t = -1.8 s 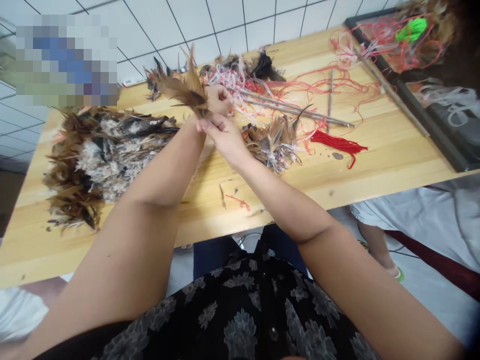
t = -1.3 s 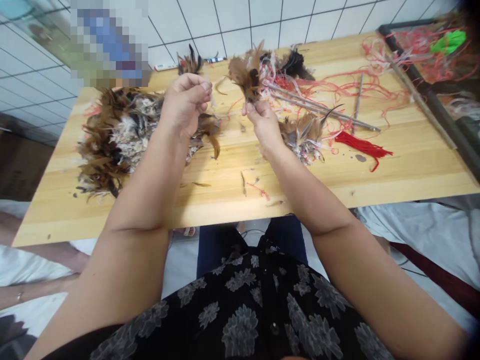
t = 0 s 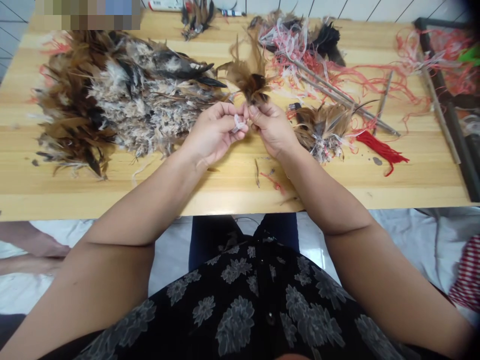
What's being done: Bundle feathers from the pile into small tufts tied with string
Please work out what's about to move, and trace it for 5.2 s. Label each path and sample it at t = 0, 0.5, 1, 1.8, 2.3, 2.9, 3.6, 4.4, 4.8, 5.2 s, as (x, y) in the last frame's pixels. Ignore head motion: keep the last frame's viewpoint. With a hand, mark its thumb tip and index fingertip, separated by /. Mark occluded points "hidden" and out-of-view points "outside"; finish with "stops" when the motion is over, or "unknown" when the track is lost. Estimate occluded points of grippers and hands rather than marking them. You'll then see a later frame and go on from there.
brown feather tuft: (250, 80) (256, 70) (266, 60) (245, 104) (226, 140) (239, 103) (234, 95) (243, 89) stops
thin white string: (239, 122) (244, 117) (240, 96) (248, 122) (228, 115) (254, 121) (241, 110) (247, 118) (245, 126) (243, 126)
left hand: (245, 121)/(235, 114) (252, 114)/(235, 113) (237, 95)/(222, 101) (241, 127)/(238, 132) (226, 108)/(221, 111) (248, 129)/(246, 135) (235, 113)/(226, 119) (248, 113)/(244, 114) (245, 122)/(250, 121) (246, 126)/(247, 118)
right hand: (235, 98)/(246, 117) (245, 95)/(251, 111) (258, 91)/(260, 106) (273, 110)/(261, 116) (247, 130)/(242, 140) (261, 111)/(259, 115) (242, 108)/(249, 118) (241, 126)/(248, 125) (242, 131)/(247, 129) (239, 121)/(243, 127)

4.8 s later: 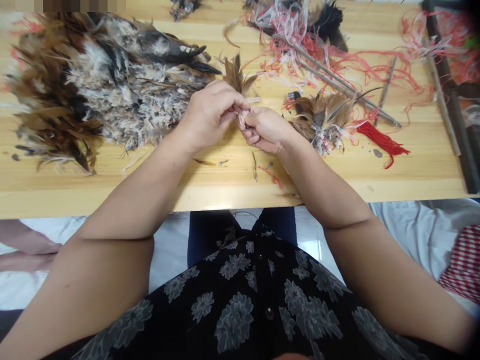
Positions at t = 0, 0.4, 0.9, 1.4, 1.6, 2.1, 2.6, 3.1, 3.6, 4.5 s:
thin white string: (241, 117) (239, 117) (233, 116) (237, 107) (239, 108) (237, 117) (238, 114) (239, 117) (237, 102) (239, 99)
left hand: (242, 113)/(247, 111) (242, 116)/(243, 108) (253, 118)/(239, 116) (246, 97)/(234, 99) (244, 97)/(240, 101) (247, 112)/(240, 106) (248, 105)/(243, 104) (248, 104)/(243, 100) (247, 93)/(237, 94) (240, 94)/(234, 98)
right hand: (238, 122)/(243, 120) (235, 112)/(239, 118) (234, 113)/(239, 115) (234, 108)/(241, 115) (236, 115)/(242, 115) (234, 111)/(242, 112) (236, 111)/(244, 112) (236, 109)/(244, 112) (232, 109)/(241, 113) (237, 107)/(241, 113)

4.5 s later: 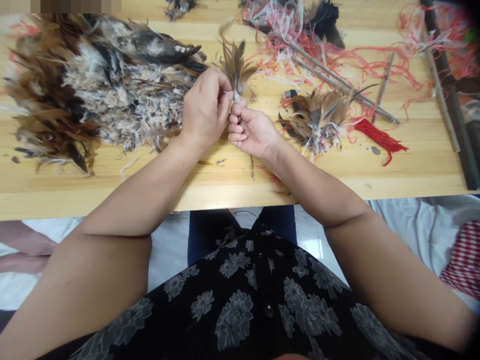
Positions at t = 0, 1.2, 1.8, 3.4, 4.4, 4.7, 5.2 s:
brown feather tuft: (236, 72) (240, 75) (224, 90) (233, 117) (237, 109) (238, 106) (230, 115)
thin white string: (235, 98) (237, 98) (231, 94) (236, 114) (234, 105) (237, 102) (231, 100)
left hand: (236, 93)/(230, 97) (245, 92)/(231, 98) (226, 83)/(216, 89) unknown

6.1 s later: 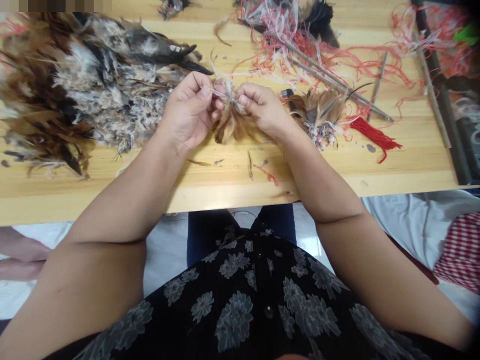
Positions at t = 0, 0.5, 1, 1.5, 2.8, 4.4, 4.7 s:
brown feather tuft: (229, 112) (237, 118) (231, 124) (233, 114) (232, 116) hidden hidden
thin white string: (227, 98) (225, 101) (231, 107) (230, 102) (231, 111) hidden hidden
left hand: (216, 80)/(202, 92) (219, 79)/(200, 90) (222, 78)/(210, 91) (229, 91)/(218, 106) (242, 109)/(229, 109) (194, 76)/(202, 55) unknown
right hand: (229, 95)/(243, 108) (232, 113)/(245, 111) (221, 101)/(240, 113) (212, 93)/(237, 112) (212, 90)/(224, 86) (232, 119)/(222, 114) (234, 118)/(228, 115)

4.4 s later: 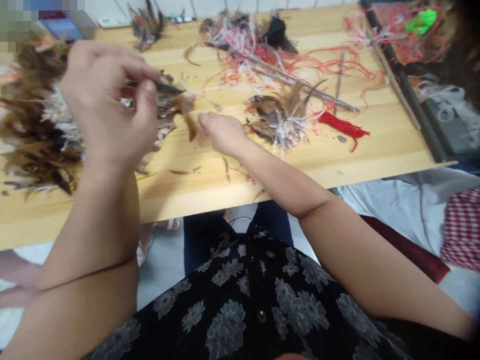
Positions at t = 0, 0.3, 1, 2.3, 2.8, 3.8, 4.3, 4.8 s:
long black feathers: (163, 82) (163, 82) (163, 82) (166, 62) (193, 74) (204, 67) (210, 70) (202, 75)
brown feather with grey base: hidden hidden hidden hidden hidden (184, 107) (138, 80) (148, 87)
right hand: (208, 128)/(201, 125) (210, 127)/(207, 126) (212, 127)/(211, 125) (203, 115)/(206, 117) (183, 118)/(193, 121) (192, 102)/(201, 120) (199, 97)/(203, 112) (197, 107)/(200, 118)

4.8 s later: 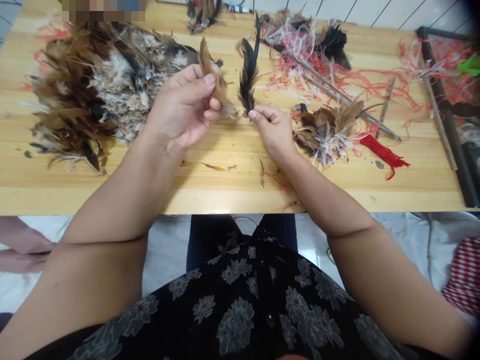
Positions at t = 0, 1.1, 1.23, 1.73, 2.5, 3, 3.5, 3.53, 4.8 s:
long black feathers: (249, 72) (265, 69) (266, 77) (262, 85) (269, 83) (259, 82) (267, 81) (267, 81) (252, 96)
brown feather with grey base: (214, 78) (247, 88) (252, 91) (247, 92) (259, 83) (256, 82) (263, 83) (263, 83) (246, 100)
small white feather piece: hidden (237, 125) (237, 124) (232, 126) (237, 140) (240, 139) (233, 128) (234, 125) hidden
left hand: (227, 84)/(206, 82) (232, 91)/(220, 87) (241, 114)/(232, 112) (250, 110)/(231, 114) (254, 115)/(233, 124) (247, 128)/(238, 130) (244, 112)/(230, 113) (244, 106)/(227, 107) (250, 110)/(237, 116)
right hand: (243, 105)/(240, 115) (239, 105)/(245, 121) (243, 103)/(249, 119) (242, 105)/(246, 121) (232, 107)/(244, 124) (242, 96)/(248, 121) unknown

